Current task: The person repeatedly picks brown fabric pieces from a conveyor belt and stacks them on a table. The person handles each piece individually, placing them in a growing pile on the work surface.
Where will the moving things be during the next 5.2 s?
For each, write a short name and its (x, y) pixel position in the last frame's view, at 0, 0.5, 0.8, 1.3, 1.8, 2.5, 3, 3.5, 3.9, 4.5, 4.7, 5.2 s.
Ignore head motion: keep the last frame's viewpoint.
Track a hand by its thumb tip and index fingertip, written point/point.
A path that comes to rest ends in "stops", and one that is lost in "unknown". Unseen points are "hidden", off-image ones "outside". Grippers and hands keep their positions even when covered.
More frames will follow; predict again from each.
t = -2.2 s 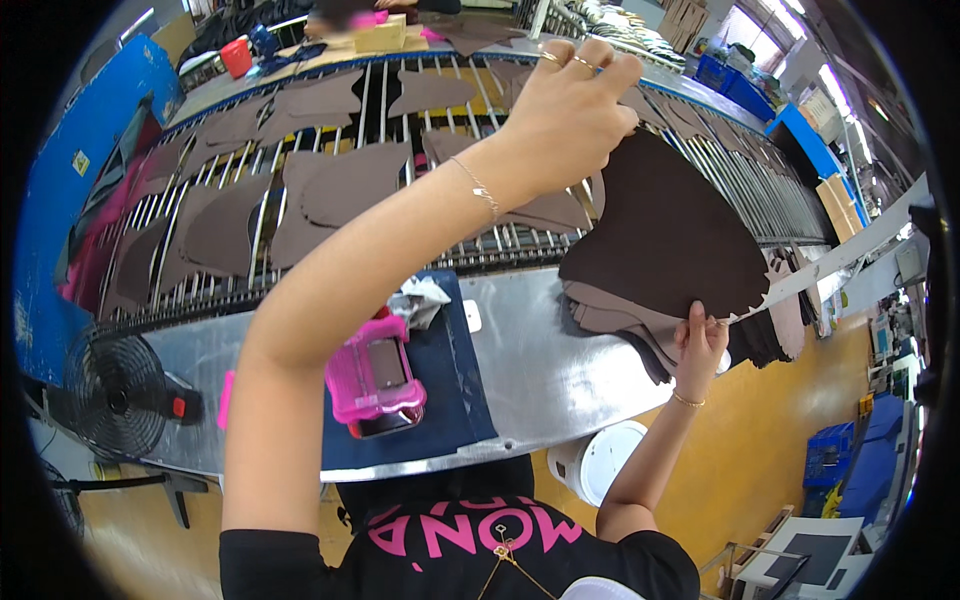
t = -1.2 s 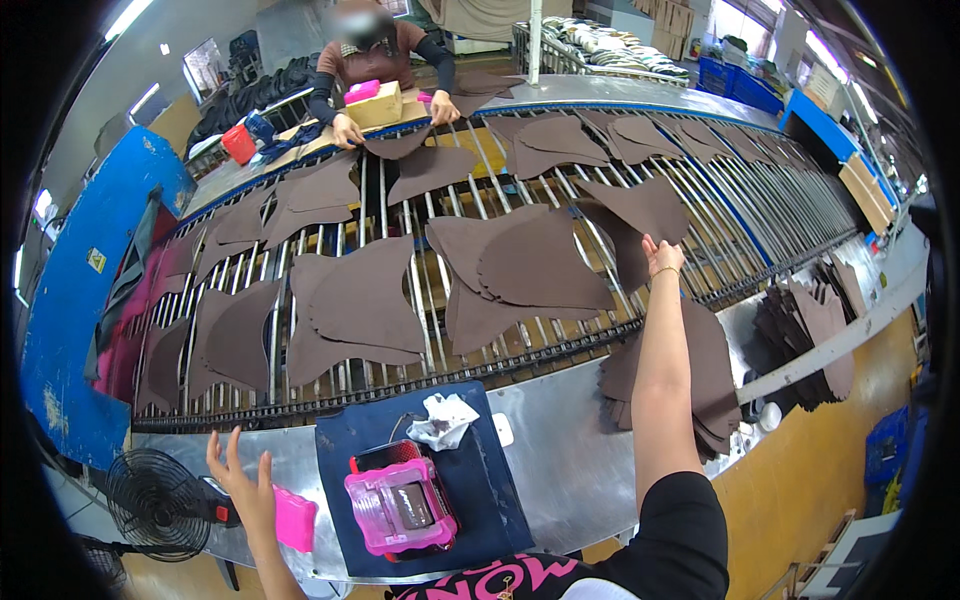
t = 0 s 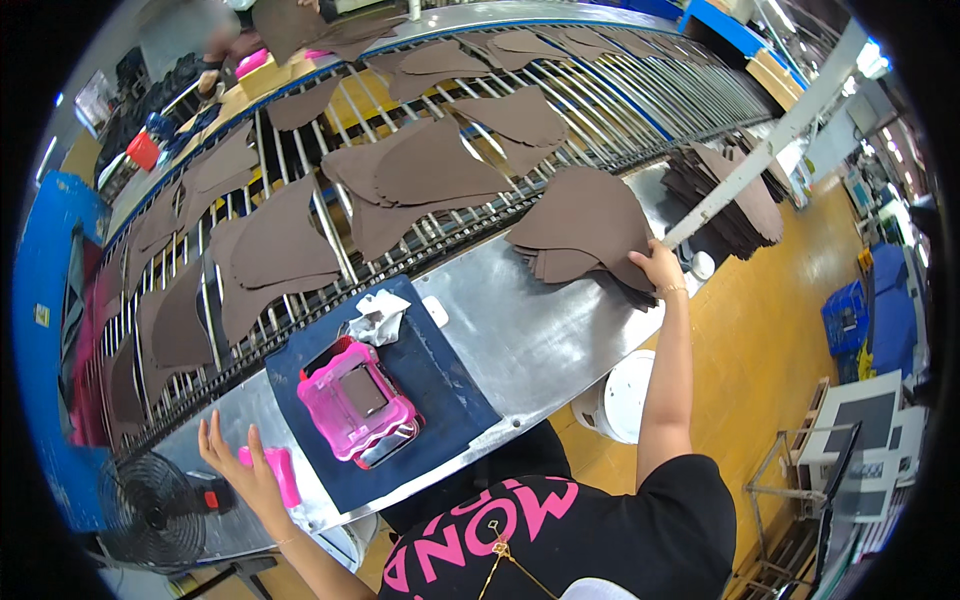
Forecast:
brown fabric piece: (585, 217) (356, 209) (254, 289) (305, 328) (484, 299) (542, 89) (530, 139) (519, 139) stops
brown fabric piece: hidden hidden (581, 218) (581, 218) (581, 218) (581, 218) (581, 218) (587, 214) (583, 216) (514, 162) (334, 213) (218, 332)
left hand: (247, 432)/(213, 415) (288, 361)/(270, 335) (182, 441)/(183, 434) (237, 457)/(239, 457) (365, 381)/(357, 375) (269, 382)/(238, 348) (253, 389)/(222, 362) (249, 396)/(216, 370) (270, 416)/(232, 390) (294, 390)/(252, 352) (294, 375)/(250, 332) (171, 476)/(163, 464)
right hand: (630, 249)/(644, 240) (525, 219)/(523, 204) (368, 346)/(359, 309) (409, 339)/(405, 334) (579, 282)/(587, 285) (618, 97)/(616, 89) (584, 134)/(581, 127) (613, 231)/(639, 226) (615, 229)/(642, 224) (633, 196)/(620, 180) (514, 220)/(496, 209) (349, 369)/(346, 356)

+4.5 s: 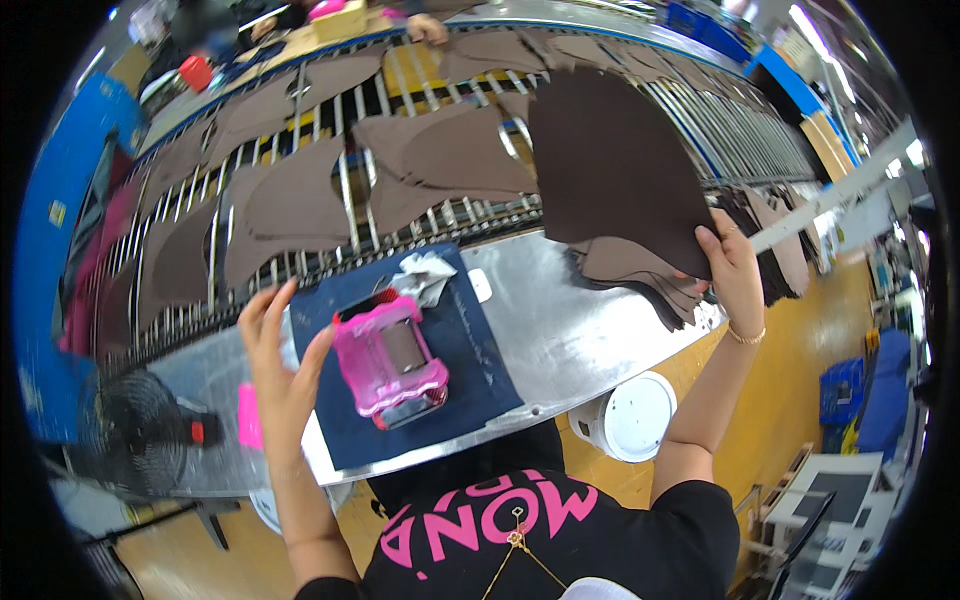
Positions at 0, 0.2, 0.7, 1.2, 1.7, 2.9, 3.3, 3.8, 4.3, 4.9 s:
brown fabric piece: (615, 165) (463, 152) (277, 242) (444, 287) (591, 194) (500, 163) (563, 111) (564, 128) (556, 129) (556, 129)
left hand: (329, 334)/(294, 285) (340, 317)/(300, 262) (164, 399)/(158, 384) (299, 370)/(299, 365) (446, 319)/(432, 311) (581, 73)/(602, 59) (354, 82)/(368, 21) (204, 320)/(179, 291) (230, 338)/(210, 312) (245, 303)/(255, 305)
right hand: (701, 227)/(691, 209) (610, 217)/(591, 203) (394, 326)/(394, 311) (514, 314)/(510, 306) (678, 278)/(679, 270) (554, 190)/(549, 186) (551, 155)/(572, 154) (549, 156)/(567, 161) (535, 138)/(529, 142) (535, 237)/(525, 230)

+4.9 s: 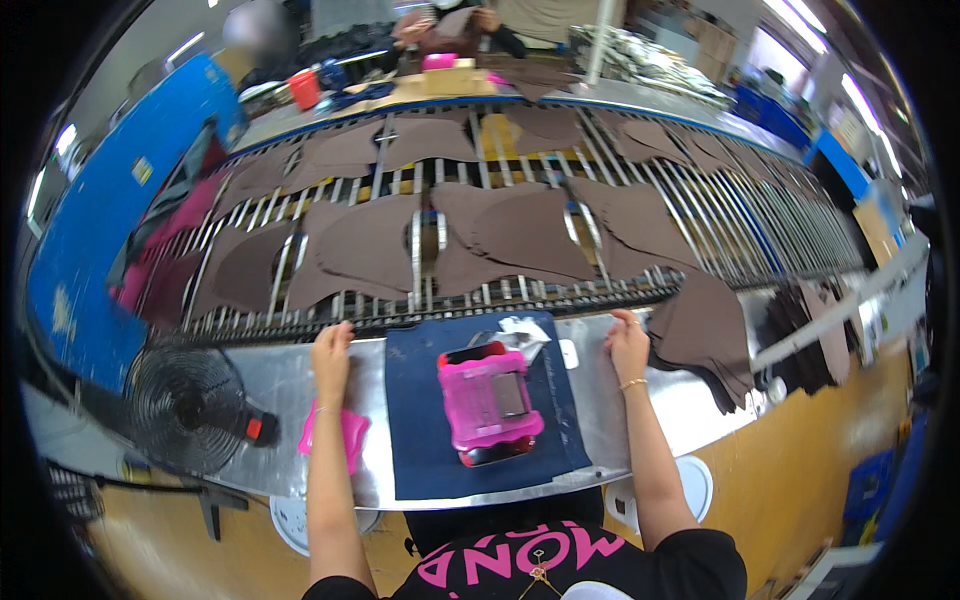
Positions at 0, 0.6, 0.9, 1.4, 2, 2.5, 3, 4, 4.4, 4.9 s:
left hand: (343, 324)/(350, 328) (358, 324)/(358, 329) (358, 324)/(358, 326) (362, 321)/(359, 327) (361, 321)/(357, 327) (363, 322)/(360, 328) (366, 323)/(362, 329) (337, 323)/(337, 317) (325, 338)/(315, 314) (329, 329)/(316, 315)
right hand: (621, 322)/(613, 315) (627, 311)/(620, 304) (625, 311)/(619, 304) (631, 310)/(622, 301) (628, 305)/(619, 298) (634, 310)/(627, 305) (638, 309)/(631, 303) (643, 312)/(636, 308) (640, 319)/(632, 312) (638, 318)/(630, 312)

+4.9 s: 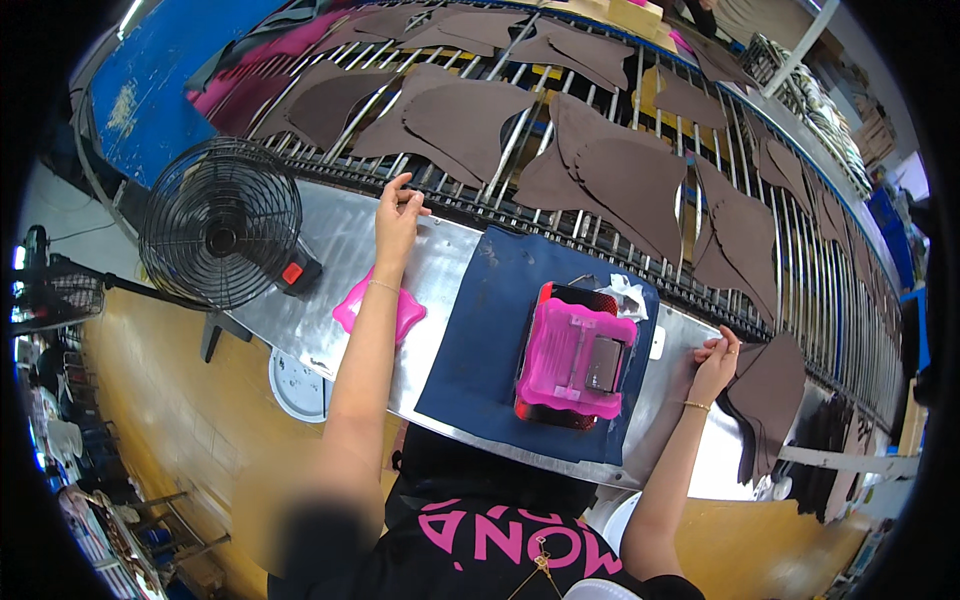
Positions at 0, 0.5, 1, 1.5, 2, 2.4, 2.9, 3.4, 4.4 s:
left hand: (419, 195)/(410, 174) (422, 187)/(419, 177) (422, 185)/(425, 182) (417, 181)/(421, 177) (419, 183)/(420, 174) (420, 184)/(419, 175) (425, 184)/(422, 172) (423, 184)/(416, 172) (440, 223)/(439, 213)

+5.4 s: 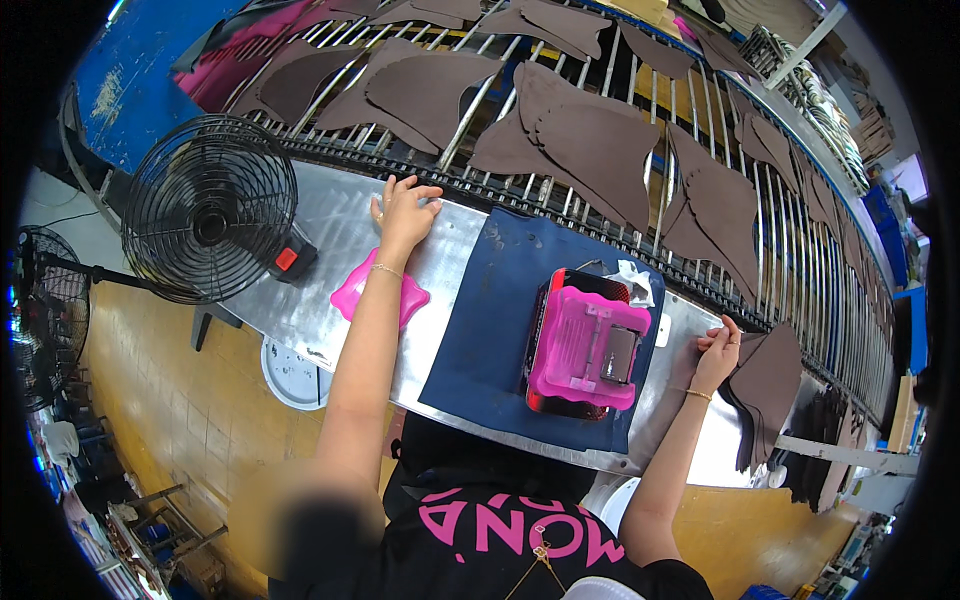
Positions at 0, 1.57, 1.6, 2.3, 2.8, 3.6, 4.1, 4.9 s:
brown fabric piece: (770, 379) (759, 377) (760, 376) (781, 214) (622, 170) (756, 362) (781, 324) (791, 233)
left hand: (438, 207)/(438, 193) (431, 196)/(432, 174) (433, 199)/(434, 177) (600, 237)/(578, 153) (355, 217)/(356, 198) (610, 333)/(613, 324) (730, 302)/(705, 299) (636, 164)/(628, 115)
right hand: (725, 327)/(721, 316) (762, 429)/(772, 440) (763, 428)/(773, 439) (848, 352)/(832, 338) (626, 329)/(637, 318) (723, 408)/(725, 406) (811, 432)/(807, 405) (775, 270)/(782, 261)

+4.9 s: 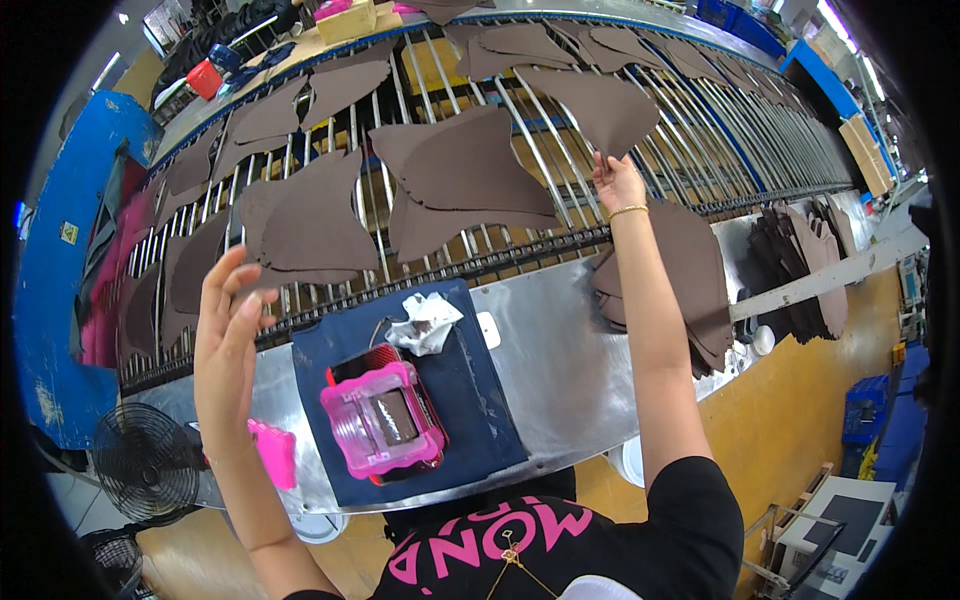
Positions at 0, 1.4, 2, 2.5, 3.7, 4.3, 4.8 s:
brown fabric piece: (603, 108) (537, 162) stops
brown fabric piece: (687, 270) (655, 222) (272, 292) (393, 319) (611, 143) (585, 157) (585, 157)
left hand: (253, 298)/(243, 249) (269, 401)/(253, 353) (171, 443)/(170, 426) (253, 442)/(251, 440) (275, 356)/(260, 324) (258, 378)/(239, 346) (261, 384)/(246, 355)
right hand: (609, 158)/(610, 142) (728, 285)/(730, 262) (392, 386)/(394, 364) (476, 374)/(473, 367) (684, 165)/(682, 155) (665, 166)/(676, 156) (698, 308)/(725, 306)

